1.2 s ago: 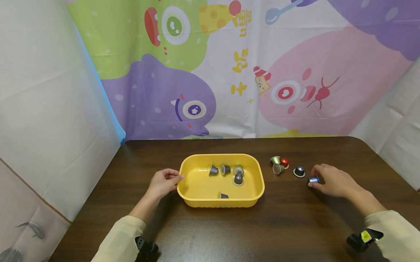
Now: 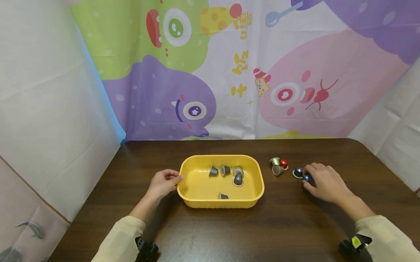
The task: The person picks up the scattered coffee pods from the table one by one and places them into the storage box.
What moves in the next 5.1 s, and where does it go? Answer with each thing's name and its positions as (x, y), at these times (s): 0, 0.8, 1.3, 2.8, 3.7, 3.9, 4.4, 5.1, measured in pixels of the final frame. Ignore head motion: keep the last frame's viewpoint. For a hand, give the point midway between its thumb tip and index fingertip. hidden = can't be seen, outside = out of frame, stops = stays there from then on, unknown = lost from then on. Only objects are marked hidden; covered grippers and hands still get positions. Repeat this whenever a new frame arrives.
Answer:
blue coffee pod: (308, 178) (302, 176) (299, 174) (289, 166) (281, 160) (277, 160) (271, 158) (265, 158)
right hand: (297, 176) (292, 173) (289, 173) (278, 164) (272, 159) (268, 159) (263, 158) (255, 159)

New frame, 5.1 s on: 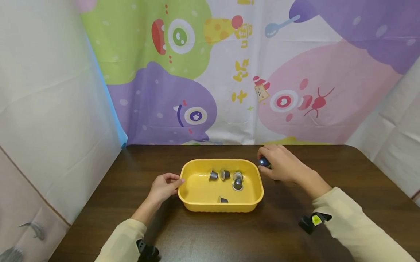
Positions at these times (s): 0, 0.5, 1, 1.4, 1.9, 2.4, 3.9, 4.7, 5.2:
blue coffee pod: (264, 162) (258, 161) (251, 162) (246, 161) (238, 162) (231, 179) stops
right hand: (255, 162) (249, 162) (244, 163) (240, 163) (234, 164) (230, 166) (250, 165) (266, 165) (270, 169)

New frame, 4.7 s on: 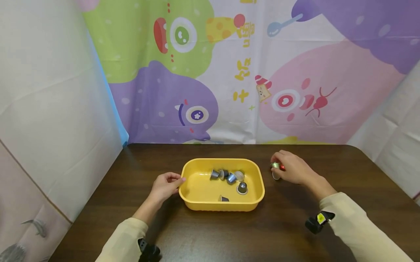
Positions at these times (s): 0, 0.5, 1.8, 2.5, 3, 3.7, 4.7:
olive-gold coffee pod: (276, 175) (276, 175) (281, 178) (279, 176) (277, 174) (274, 172) (272, 166)
right hand: (267, 165) (271, 168) (273, 177) (271, 173) (270, 170) (268, 169) (265, 164)

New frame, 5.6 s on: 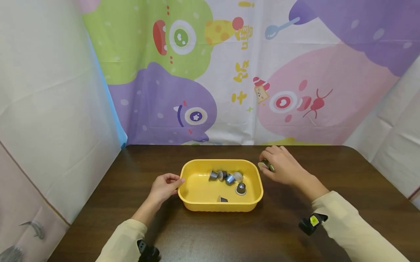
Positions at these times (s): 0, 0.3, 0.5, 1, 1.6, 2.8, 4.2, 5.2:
olive-gold coffee pod: (265, 166) (262, 166) (260, 167) (254, 168) (249, 169) (241, 176) stops
right hand: (256, 163) (254, 164) (252, 165) (247, 167) (243, 170) (237, 166) (273, 165) (287, 171)

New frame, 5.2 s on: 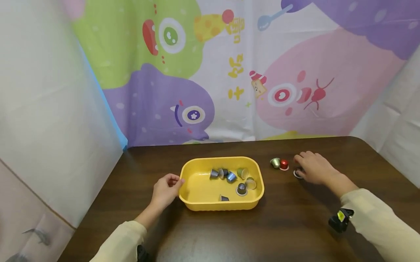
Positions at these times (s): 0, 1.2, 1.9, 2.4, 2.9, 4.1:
black coffee pod: (298, 173) (297, 172) (292, 175) (292, 175) (292, 173) (277, 169)
right hand: (289, 167) (288, 171) (284, 172) (283, 173) (283, 172) (269, 169)

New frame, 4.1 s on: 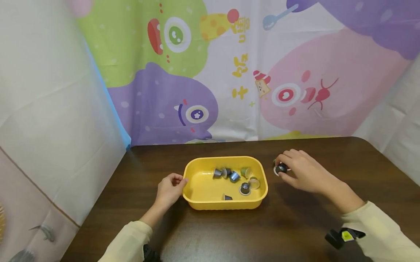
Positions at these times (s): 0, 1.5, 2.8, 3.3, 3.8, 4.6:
black coffee pod: (281, 169) (262, 168) (236, 193) stops
right hand: (273, 169) (254, 167) (231, 162) (245, 162) (259, 160) (273, 160)

